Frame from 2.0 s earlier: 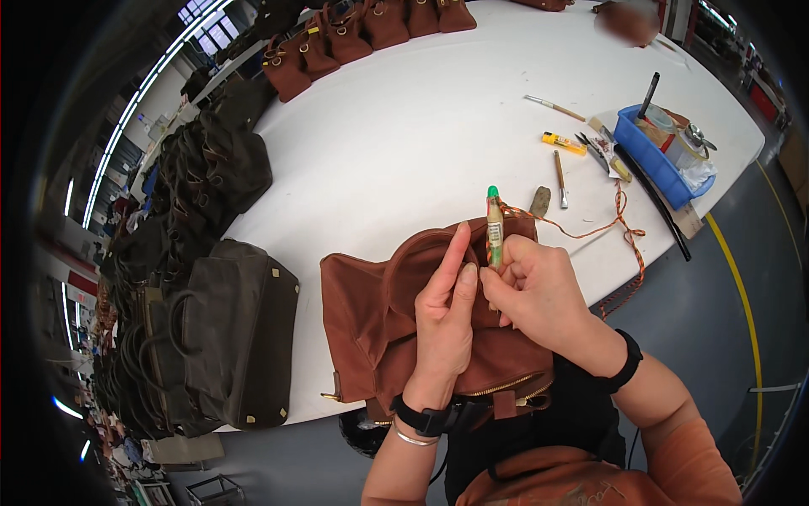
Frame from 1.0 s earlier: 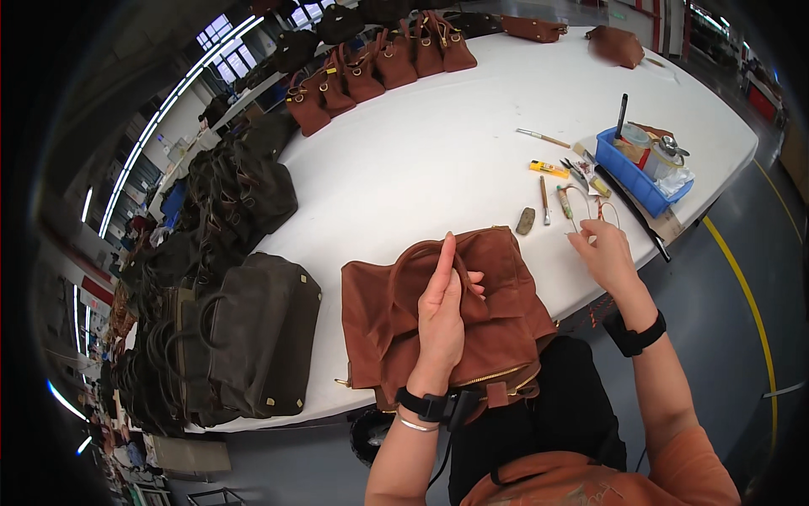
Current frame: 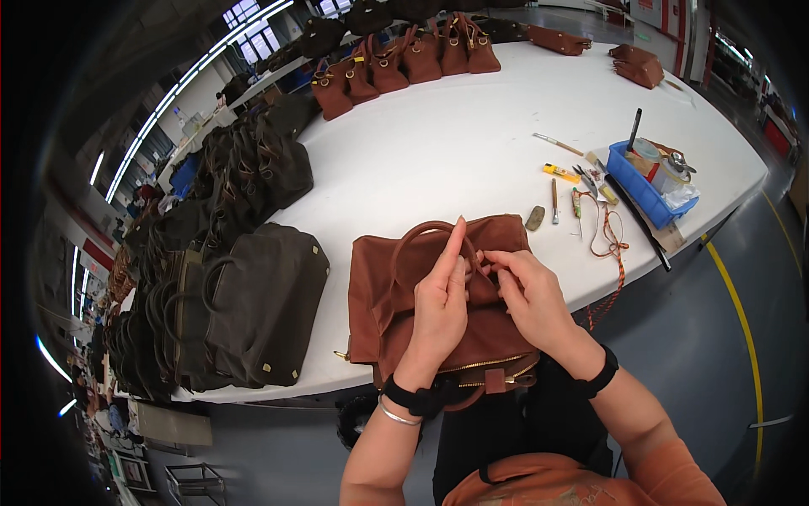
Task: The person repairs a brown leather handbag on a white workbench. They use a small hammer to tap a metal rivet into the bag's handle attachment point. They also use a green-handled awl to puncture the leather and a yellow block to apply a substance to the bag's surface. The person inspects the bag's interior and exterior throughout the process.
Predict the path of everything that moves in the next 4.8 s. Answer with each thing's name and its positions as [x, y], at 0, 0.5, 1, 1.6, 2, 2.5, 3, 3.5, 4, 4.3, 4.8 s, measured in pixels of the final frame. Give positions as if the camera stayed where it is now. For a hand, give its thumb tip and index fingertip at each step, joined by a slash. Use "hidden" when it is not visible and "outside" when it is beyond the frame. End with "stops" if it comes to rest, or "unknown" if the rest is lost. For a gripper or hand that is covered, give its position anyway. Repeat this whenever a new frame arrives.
brown leather handbag: [445, 307] [442, 308] [446, 304] [447, 293] [444, 292] [448, 296] [443, 294] [451, 291] [441, 285] [452, 283] [452, 284]
small brown cup covered with yellow tape: hidden hidden hidden hidden hidden hidden hidden [661, 154] [661, 154] [663, 158] [689, 152]
left hand: [464, 263]/[458, 221] [463, 265]/[457, 224] [479, 273]/[446, 226] [468, 244]/[428, 206] [475, 250]/[433, 211] [476, 251]/[435, 212] [467, 251]/[428, 212] [464, 254]/[426, 217] [459, 255]/[418, 220] stops
right hand: [501, 272]/[490, 256] [502, 296]/[484, 263] [548, 287]/[543, 272] [641, 251]/[637, 259] [631, 264]/[630, 273] [625, 267]/[624, 274] [624, 264]/[622, 268] [697, 201]/[695, 207] [683, 174]/[676, 181] [660, 170]/[644, 146] [680, 171]/[678, 142]

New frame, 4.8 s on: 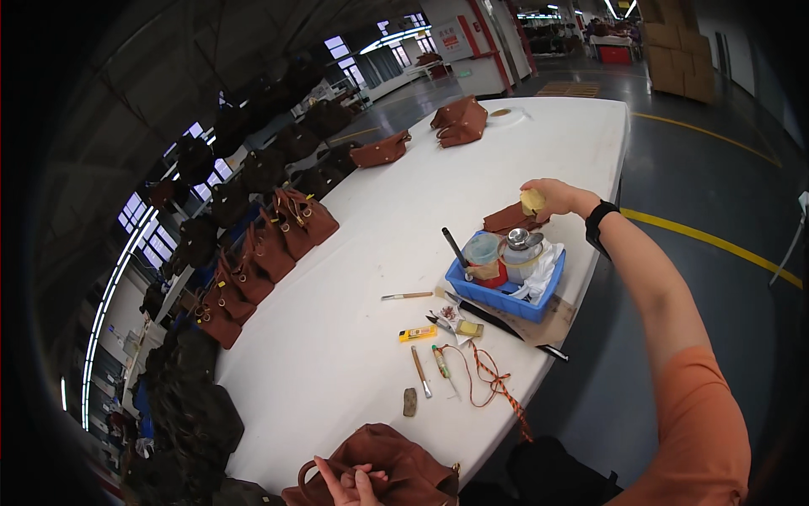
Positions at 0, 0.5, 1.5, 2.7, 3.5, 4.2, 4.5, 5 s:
small brown cup covered with yellow tape: [532, 202] [569, 266] outside outside outside outside outside outside
left hand: [362, 474]/[320, 458] [373, 497]/[330, 477] outside/[465, 482] outside/[431, 476] outside/[409, 484] [407, 503]/[439, 470] [419, 498]/[457, 470] [434, 499]/[472, 475]
right hand: [538, 220]/[521, 190] [582, 283]/[547, 237] outside/[456, 480] [480, 505]/[468, 482] [483, 496]/[473, 488] [480, 503]/outside outside outside

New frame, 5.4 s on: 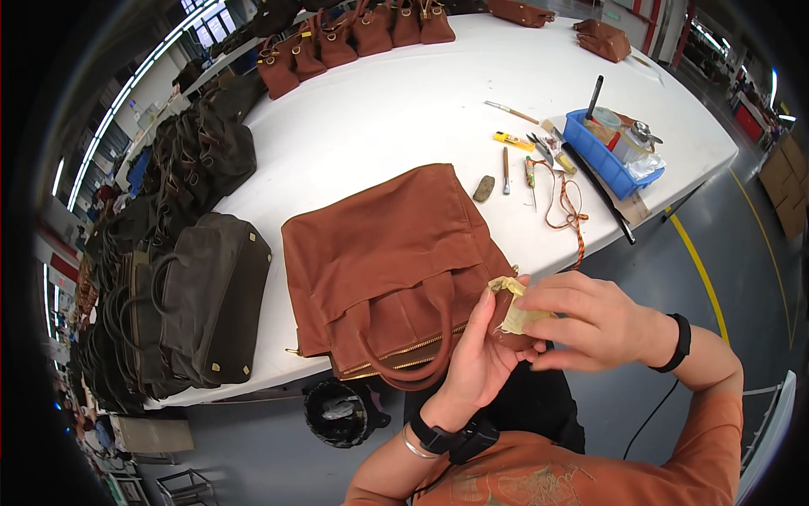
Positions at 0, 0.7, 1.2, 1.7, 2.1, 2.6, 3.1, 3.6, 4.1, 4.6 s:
small brown cup covered with yellow tape: [516, 314] [520, 319] [515, 323] [524, 325] [516, 330] [499, 332] [506, 316] [490, 302] [480, 322] [475, 314]
left hand: [482, 292]/[529, 276] [489, 305]/[524, 274] [489, 314]/[511, 281] [499, 326]/[513, 280] [473, 334]/[499, 283] [442, 332]/[489, 290] [469, 364]/[467, 267] [448, 318]/[464, 251] [458, 320]/[472, 277] [454, 307]/[470, 276]
right hand: [540, 343]/[536, 324] [545, 328]/[550, 318] [527, 353]/[530, 339] [552, 319]/[548, 318] [553, 303]/[542, 298] [532, 311]/[525, 305] [533, 292]/[539, 280] [512, 281]/[513, 271] [476, 287]/[465, 264] [480, 266]/[456, 266]

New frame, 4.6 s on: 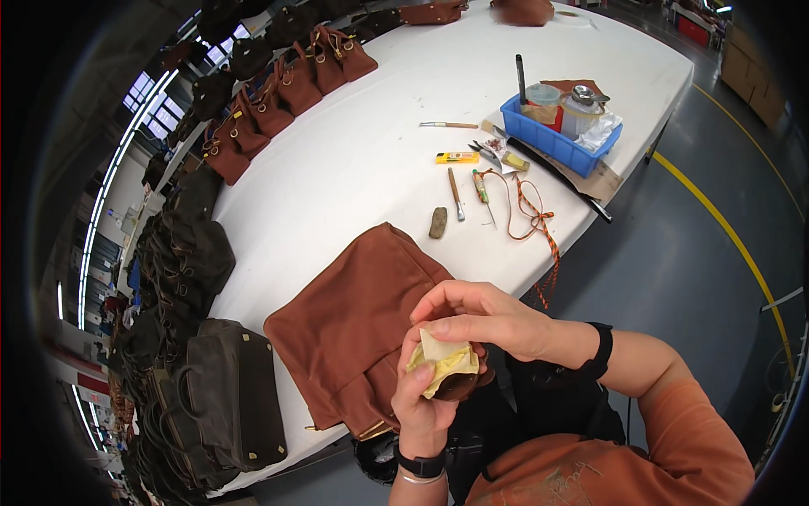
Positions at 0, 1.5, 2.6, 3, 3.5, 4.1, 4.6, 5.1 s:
green-handled awl with orange cord: [480, 188] [523, 171] [480, 341] [475, 342] [475, 340] [504, 303] [480, 336] [482, 335]
small brown cup covered with yellow tape: [447, 366] [340, 379] [401, 349] [403, 349] [404, 348] [408, 342] stops
left hand: [424, 366]/[438, 325] [324, 401]/[305, 344] [383, 358]/[370, 315] [383, 357]/[371, 313] [385, 357]/[373, 313] [384, 348]/[377, 310] [394, 353]/[383, 310] [391, 353]/[383, 311]
right hand: [432, 326]/[418, 324] [504, 170]/[499, 170] [451, 364]/[453, 333] [446, 362]/[454, 334] [447, 361]/[453, 336] [479, 329]/[476, 307] [453, 354]/[455, 330] [454, 352]/[457, 332]

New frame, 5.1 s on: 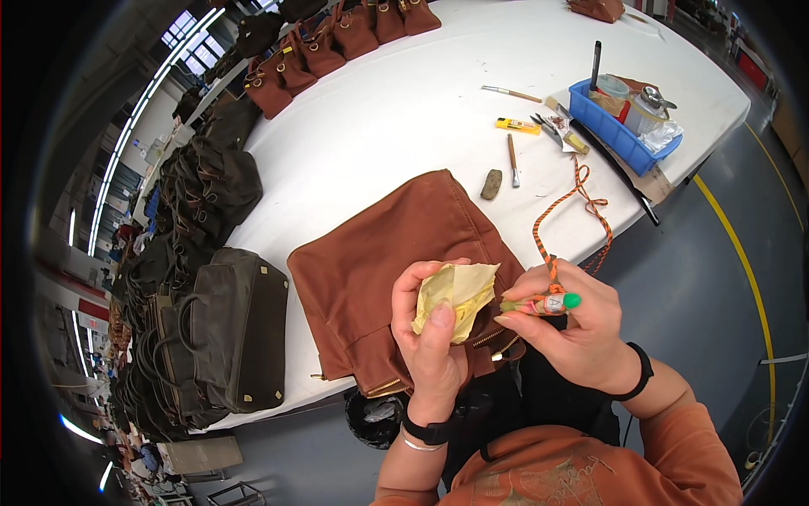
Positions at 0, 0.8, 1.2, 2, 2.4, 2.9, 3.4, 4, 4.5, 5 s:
green-handled awl with orange cord: [537, 304] [665, 218] [709, 220] [685, 232] [698, 233] [702, 237] [703, 243] [699, 250] stops
small brown cup covered with yellow tape: [455, 302] [487, 279] [539, 230] [561, 191] [557, 184] [551, 181] [540, 173] stops
left hand: [437, 306]/[429, 260] [512, 297]/[478, 240] [567, 251]/[529, 205] [557, 215]/[566, 174] [569, 197]/[562, 173] [556, 204]/[561, 175] [560, 189]/[552, 185] [547, 201]/[545, 180] [562, 181]/[545, 184] [547, 190]/[543, 185]
right hand: [502, 317]/[511, 295] [669, 215]/[652, 206] [719, 216]/[705, 209] [689, 227]/[677, 229] [704, 227]/[691, 230] [707, 231]/[695, 233] [706, 234]/[695, 237] [702, 243]/[692, 246] stops

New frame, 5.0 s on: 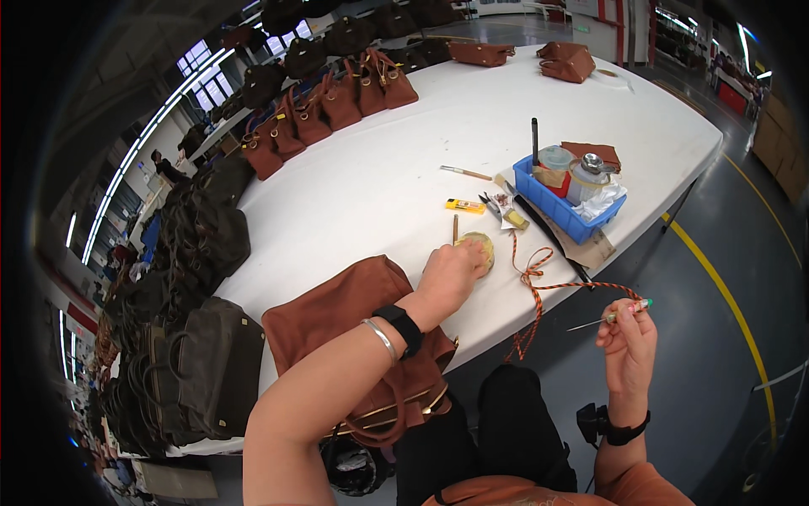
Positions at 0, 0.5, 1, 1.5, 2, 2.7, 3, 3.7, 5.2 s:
brown leather handbag: [359, 344] [359, 344] [359, 344] [359, 344] [359, 344] [359, 345] [357, 344] [364, 345] [373, 356]
green-handled awl with orange cord: [623, 312] [589, 316] [570, 315] [511, 328] [488, 333] [487, 309] [473, 308] [446, 280] [417, 300]
left hand: [485, 266]/[482, 261] [446, 262]/[457, 228] [366, 347]/[366, 323] [385, 400]/[383, 384] [408, 440]/[398, 398] [304, 341]/[299, 354] [349, 342]/[354, 324] [371, 325]/[353, 278] [385, 325]/[357, 280]
right hand: [626, 305]/[616, 308] [591, 311]/[578, 314] [574, 309]/[560, 311] [517, 322]/[502, 324] [493, 325]/[478, 327] [495, 301]/[477, 306] [484, 297]/[464, 302] [437, 281]/[440, 272] [387, 311]/[391, 301]

